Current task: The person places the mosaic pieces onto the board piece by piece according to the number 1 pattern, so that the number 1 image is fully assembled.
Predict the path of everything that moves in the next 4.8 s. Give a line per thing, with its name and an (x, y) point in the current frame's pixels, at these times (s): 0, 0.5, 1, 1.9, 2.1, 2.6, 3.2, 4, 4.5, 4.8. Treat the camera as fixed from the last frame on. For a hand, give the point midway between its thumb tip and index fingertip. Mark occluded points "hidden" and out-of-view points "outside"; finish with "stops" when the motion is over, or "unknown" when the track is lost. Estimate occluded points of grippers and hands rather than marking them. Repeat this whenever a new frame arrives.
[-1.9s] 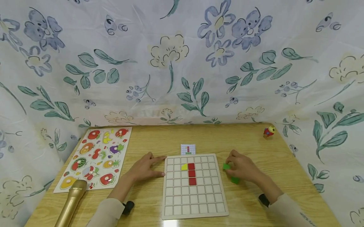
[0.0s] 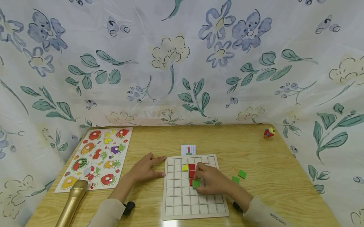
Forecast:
green square mosaic tile: (196, 183) (193, 186) (189, 188) (186, 190) stops
right hand: (192, 186) (190, 188) (187, 190) (185, 192) (184, 192) (185, 190) (208, 179) (231, 174) (238, 175) (239, 176)

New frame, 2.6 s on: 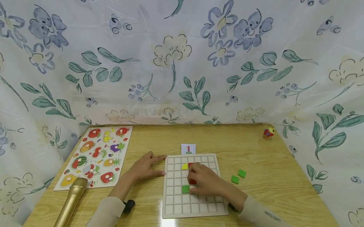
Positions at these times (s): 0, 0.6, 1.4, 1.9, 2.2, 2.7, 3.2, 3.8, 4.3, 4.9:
green square mosaic tile: (242, 173) (242, 173) (242, 173) (242, 173) (242, 173) (242, 173) (241, 172) (234, 172) (223, 176) (209, 181)
right hand: (186, 188) (208, 178) (231, 173) (238, 175) (239, 175) (239, 175) (238, 174) (230, 174) (219, 177) (206, 183)

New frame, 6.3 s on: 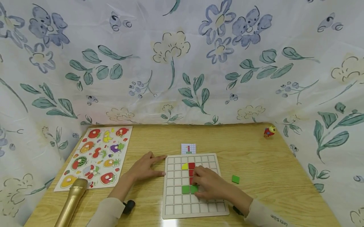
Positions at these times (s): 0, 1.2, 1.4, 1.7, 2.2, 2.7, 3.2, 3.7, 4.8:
green square mosaic tile: (235, 179) (235, 179) (235, 179) (235, 179) (235, 179) (236, 178) (236, 178) (233, 176) (205, 186)
right hand: (191, 190) (191, 189) (197, 186) (209, 180) (228, 177) (231, 180) (232, 181) (230, 178) (201, 187)

